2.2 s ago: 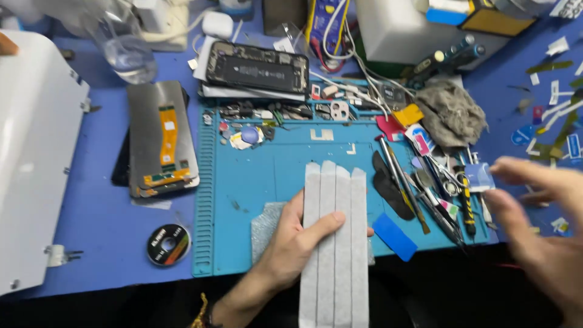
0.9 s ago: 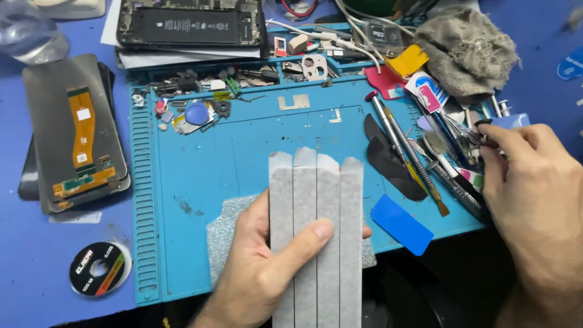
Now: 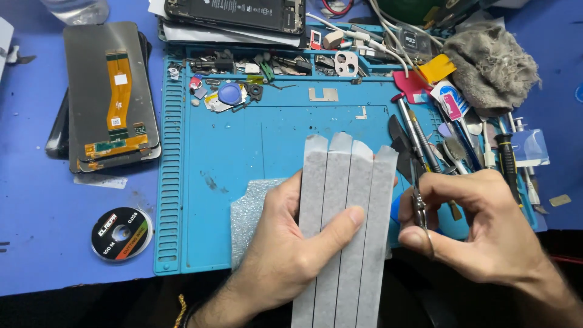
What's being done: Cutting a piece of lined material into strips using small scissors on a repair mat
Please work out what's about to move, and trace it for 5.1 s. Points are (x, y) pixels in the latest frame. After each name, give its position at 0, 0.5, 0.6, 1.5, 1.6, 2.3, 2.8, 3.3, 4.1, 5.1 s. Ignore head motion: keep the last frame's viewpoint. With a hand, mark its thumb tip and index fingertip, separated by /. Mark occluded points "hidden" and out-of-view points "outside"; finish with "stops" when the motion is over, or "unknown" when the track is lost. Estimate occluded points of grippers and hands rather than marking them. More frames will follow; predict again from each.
gray lined tape-covered panel: (343, 241) (346, 243) (347, 244) (345, 244) (345, 244) (346, 248) (347, 251) (347, 250) (348, 254) (348, 256)
small metal scissors: (419, 205) (401, 217) (399, 218) (401, 223) (401, 223) (401, 223) (405, 223) (410, 224) (421, 221) (423, 219)
left hand: (359, 210)/(361, 185) (365, 216)/(364, 188) (365, 220)/(363, 189) (364, 223)/(359, 196) (362, 223)/(361, 193) (364, 226)/(364, 190) (364, 226)/(364, 190) (364, 229)/(360, 207) (373, 239)/(363, 227) (374, 239)/(374, 220)
right hand: (398, 232)/(414, 230) (378, 251)/(402, 224) (375, 250)/(398, 215) (378, 258)/(400, 212) (377, 258)/(398, 211) (377, 259)/(402, 224) (381, 259)/(409, 239) (386, 263)/(413, 234) (397, 263)/(424, 224) (404, 254)/(421, 213)

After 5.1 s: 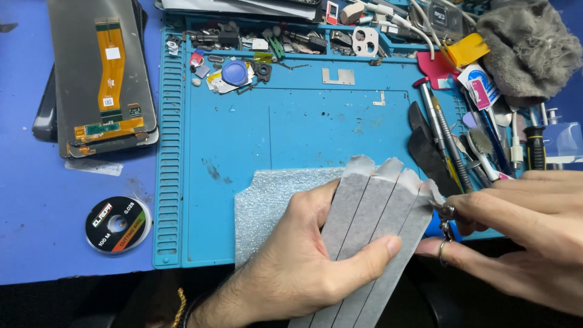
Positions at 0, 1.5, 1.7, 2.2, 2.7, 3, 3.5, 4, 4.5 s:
small metal scissors: (445, 219) (454, 214) (457, 213) (463, 213) (465, 211) (465, 209) (458, 212) (461, 210) (466, 205)
left hand: (394, 241)/(394, 220) (397, 244)/(386, 237) (398, 244)/(373, 245) (400, 248)/(375, 244) (398, 246)/(374, 244) (398, 246)/(413, 216) (397, 240)/(432, 188) stops
right hand: (421, 255)/(443, 212) (444, 254)/(442, 194) (451, 255)/(446, 198) (465, 250)/(446, 197) (467, 244)/(440, 190) (463, 248)/(445, 194) (455, 254)/(431, 198) (455, 248)/(434, 196) (464, 239)/(447, 192)

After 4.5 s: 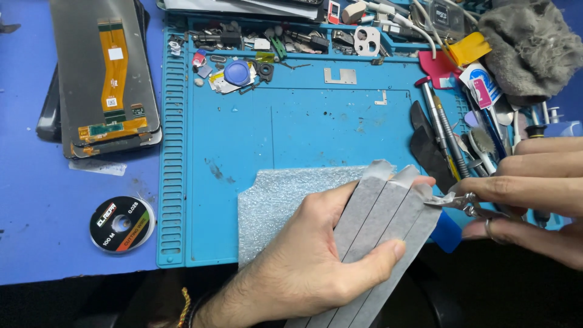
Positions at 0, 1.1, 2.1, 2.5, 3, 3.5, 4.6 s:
small metal scissors: (467, 204) (471, 214) (458, 209) (464, 203) (452, 208) (453, 210) (452, 204)
left hand: (401, 242)/(429, 188) (401, 245)/(381, 233) (399, 245)/(377, 239) stops
right hand: (465, 238)/(448, 191) (471, 255)/(450, 210) (457, 250)/(441, 190) (466, 238)/(445, 189) (450, 247)/(440, 195) (452, 256)/(437, 199) (453, 239)/(434, 196)

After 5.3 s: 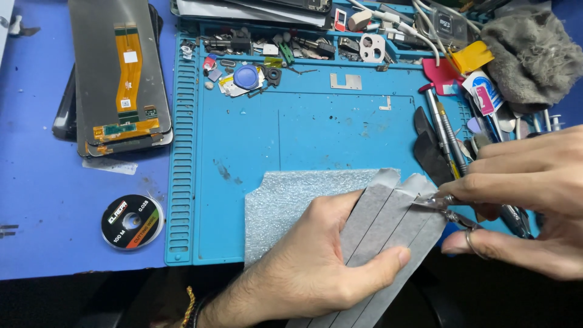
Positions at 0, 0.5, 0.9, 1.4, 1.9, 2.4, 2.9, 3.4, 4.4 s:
gray lined tape-covered panel: (374, 265) (375, 264) (375, 265) (375, 268) (377, 268) (376, 268) (376, 269) (375, 272) (372, 278)
small metal scissors: (447, 207) (447, 207) (449, 205) (443, 211) (443, 210) (445, 210) (446, 206) (444, 215) (430, 212)
left hand: (404, 250)/(382, 245) (404, 248)/(380, 246) (405, 250)/(374, 247) (403, 253)/(387, 247) (404, 251)/(391, 244) (403, 251)/(390, 247) (402, 253)/(386, 244) (401, 255)/(391, 251) (403, 257)/(392, 254)
right hand: (448, 246)/(436, 202) (447, 248)/(440, 198) (448, 245)/(440, 198) (439, 250)/(427, 206) (441, 249)/(437, 204) (442, 246)/(434, 202) (444, 242)/(430, 203) (445, 260)/(431, 215) (431, 257)/(460, 223)

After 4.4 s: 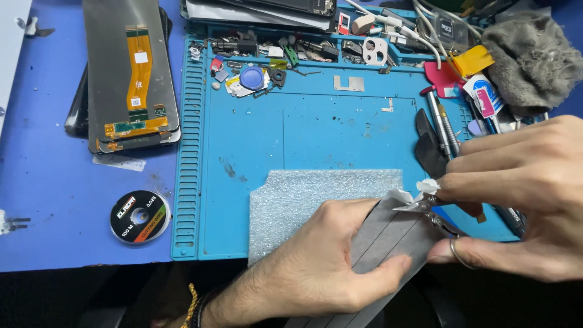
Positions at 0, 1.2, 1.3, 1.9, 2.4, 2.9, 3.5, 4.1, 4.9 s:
gray lined tape-covered panel: (373, 273) (370, 271) (371, 272) (370, 276) (374, 271) (397, 272) (409, 279) stops
small metal scissors: (431, 210) (430, 210) (429, 208) (427, 214) (448, 200) (474, 199) (465, 215) stops
left hand: (404, 253)/(393, 250) (401, 256)/(386, 250) (401, 260)/(385, 256) (397, 267)/(382, 262) (406, 260)/(417, 219) (409, 252)/(439, 187) (422, 260)/(443, 210) (420, 264)/(440, 213) (419, 263)/(438, 213)
right hand: (431, 254)/(460, 222) (433, 252)/(450, 219) (432, 252)/(450, 213) (433, 251)/(431, 204) (455, 238)/(432, 189) (486, 235)/(461, 192) (477, 250)/(446, 199) (478, 249)/(451, 197) (484, 243)/(450, 191)

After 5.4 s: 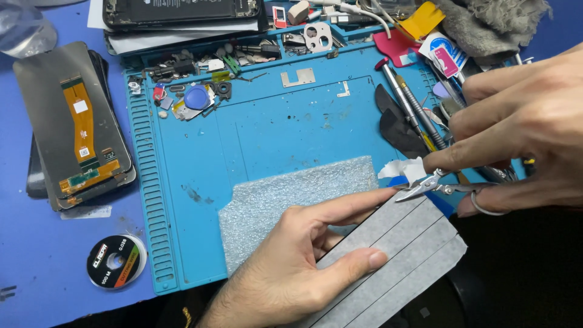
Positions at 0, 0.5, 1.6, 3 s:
gray lined tape-covered panel: (373, 273) (375, 273) (354, 241) (432, 313)
small metal scissors: (439, 185) (444, 170) (482, 164) (419, 230)
left hand: (383, 255)/(398, 193) (384, 254)/(400, 197) (337, 205)/(299, 149) (413, 287)/(415, 274)
right hand: (464, 206)/(423, 162) (470, 196)/(424, 165) (437, 198)/(445, 187) (424, 234)/(396, 238)

